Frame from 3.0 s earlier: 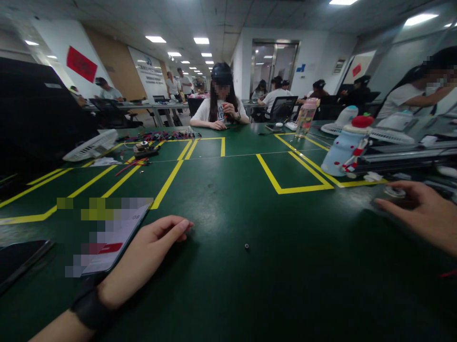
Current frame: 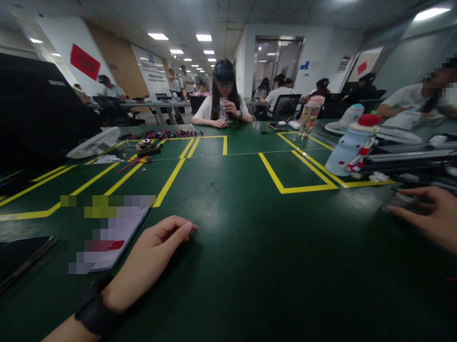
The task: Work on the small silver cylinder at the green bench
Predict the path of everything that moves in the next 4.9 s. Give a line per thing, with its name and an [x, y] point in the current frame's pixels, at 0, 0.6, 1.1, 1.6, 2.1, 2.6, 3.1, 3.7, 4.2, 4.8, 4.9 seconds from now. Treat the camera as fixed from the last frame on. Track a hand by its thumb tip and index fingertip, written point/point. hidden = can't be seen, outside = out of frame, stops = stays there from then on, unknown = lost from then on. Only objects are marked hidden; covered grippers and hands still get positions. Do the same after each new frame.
small silver cylinder: [398, 200] [255, 240] [254, 228] [256, 214] [248, 231] [250, 229] [252, 236] [253, 242] [254, 237] [379, 196] [398, 200]
left hand: [193, 225]/[195, 230] [202, 234]/[206, 223] [250, 241]/[253, 222] [245, 258]/[246, 217] [231, 254]/[233, 213] [239, 240]/[248, 228] [252, 231]/[258, 229] [249, 231]/[259, 234] [239, 220]/[243, 221] [193, 202]/[197, 203] [187, 202]/[190, 204]
right hand: [389, 205]/[403, 197] [262, 244]/[258, 220] [260, 219]/[243, 233] [255, 239]/[257, 221] [256, 256]/[249, 229] [254, 249]/[248, 226] [250, 255]/[246, 228] [251, 259]/[247, 228] [256, 254]/[250, 226] [363, 200]/[372, 190] [381, 199]/[393, 191]

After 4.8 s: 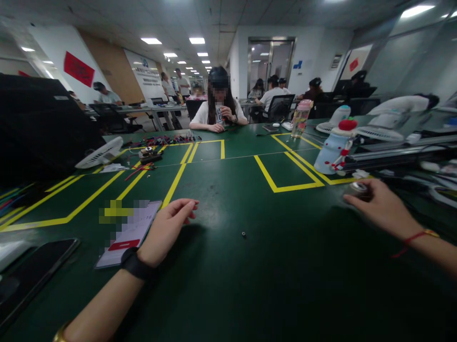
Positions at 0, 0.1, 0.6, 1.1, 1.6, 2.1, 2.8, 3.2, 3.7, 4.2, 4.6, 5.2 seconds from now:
small silver cylinder: [356, 192] [374, 195] [369, 196] [369, 196] [369, 196] [369, 196] [245, 226] [245, 228] [250, 225] [338, 182] [345, 199] [356, 196]
left hand: [198, 203]/[201, 204] [193, 204]/[195, 206] [195, 206]/[196, 209] [195, 206]/[196, 209] [194, 207]/[196, 209] [194, 207]/[195, 210] [207, 208]/[207, 208] [244, 222]/[248, 223] [243, 231]/[245, 229] [194, 204]/[196, 208] stops
right hand: [343, 196]/[352, 187] [359, 194]/[370, 187] [245, 242]/[243, 229] [376, 183]/[378, 183] [374, 185]/[381, 186] [375, 193]/[378, 186] [246, 240]/[243, 219] [246, 244]/[245, 220] [252, 238]/[246, 217] [331, 186]/[338, 177] [341, 199]/[344, 193] [321, 192]/[326, 177]

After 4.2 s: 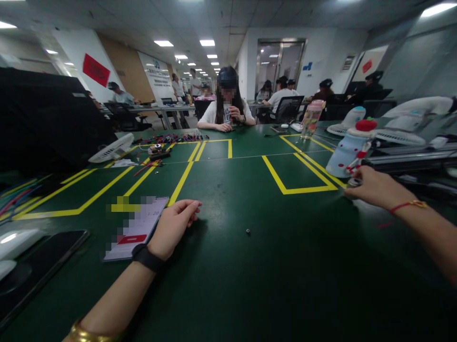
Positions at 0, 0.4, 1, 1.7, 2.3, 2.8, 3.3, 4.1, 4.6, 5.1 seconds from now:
small silver cylinder: [353, 185] [361, 204] [373, 201] [386, 198] [386, 198] [387, 197] [330, 197] [259, 238] [260, 237] [357, 185]
left hand: [201, 201]/[202, 206] [203, 203]/[203, 207] [202, 203]/[203, 207] [203, 203]/[204, 207] [202, 203]/[203, 208] [203, 203]/[203, 208] [208, 205]/[208, 209] [261, 231]/[263, 235] [251, 242]/[253, 244] [201, 203]/[201, 209]
right hand: [345, 189]/[353, 180] [356, 204]/[360, 197] [336, 195]/[340, 179] [385, 181]/[389, 183] [401, 188]/[407, 187] [387, 196]/[402, 191] [327, 206]/[335, 190] [260, 257]/[260, 225] [263, 254]/[258, 221] [347, 188]/[359, 180]

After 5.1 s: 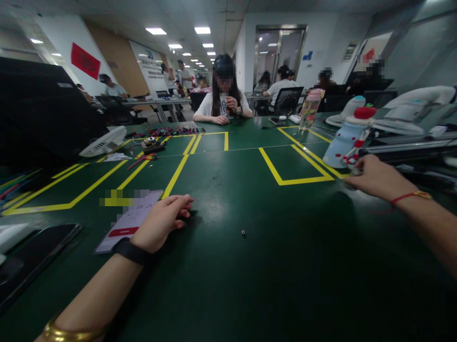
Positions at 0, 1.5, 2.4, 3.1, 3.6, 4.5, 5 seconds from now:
small silver cylinder: [353, 175] [386, 187] [386, 187] [368, 175] [253, 224] [256, 227] [354, 181]
left hand: [194, 195]/[195, 201] [199, 198]/[199, 204] [199, 198]/[198, 204] [200, 198]/[200, 203] [205, 199]/[204, 206] [249, 237]/[249, 237] [192, 190]/[193, 196]
right hand: [344, 178]/[356, 169] [394, 179]/[398, 179] [395, 181]/[403, 180] [359, 180]/[375, 170] [249, 239]/[247, 219] [254, 244]/[248, 222] [341, 186]/[350, 172]

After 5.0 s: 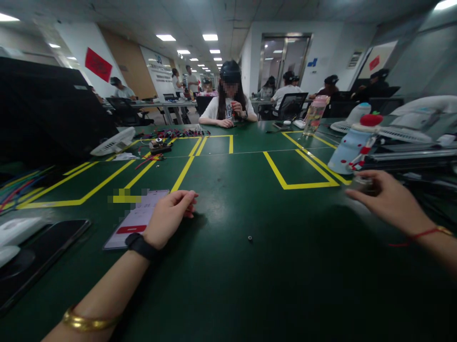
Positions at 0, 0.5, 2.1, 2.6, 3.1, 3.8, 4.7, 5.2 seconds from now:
small silver cylinder: [359, 187] hidden [395, 195] [396, 193] [396, 194] [257, 227] [264, 223] [335, 176]
left hand: [198, 192]/[199, 198] [202, 195]/[201, 202] [202, 197]/[202, 204] [201, 196]/[200, 204] [202, 197]/[201, 204] [215, 202]/[216, 204] [252, 235]/[255, 234] [212, 198]/[214, 205]

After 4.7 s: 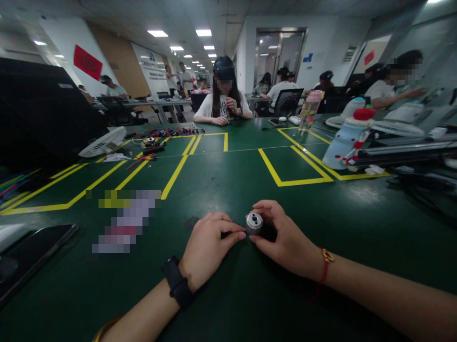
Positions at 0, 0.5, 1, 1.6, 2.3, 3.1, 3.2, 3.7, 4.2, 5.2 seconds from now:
small silver cylinder: [254, 223] [329, 172] [393, 178] [393, 187] [393, 187] [393, 187] [389, 185] [344, 176] [253, 230] [255, 229]
left hand: [246, 234]/[249, 233] [203, 198]/[206, 205] [197, 199]/[199, 205] [199, 200]/[200, 206] [199, 200]/[199, 206] [199, 201]/[199, 206] [199, 200]/[199, 206] [201, 200]/[201, 206] [212, 204]/[213, 205] [245, 236]/[247, 234]
right hand: [256, 238]/[254, 208] [321, 181]/[327, 162] [375, 174]/[398, 159] [293, 185]/[291, 182] [399, 173]/[407, 172] unknown

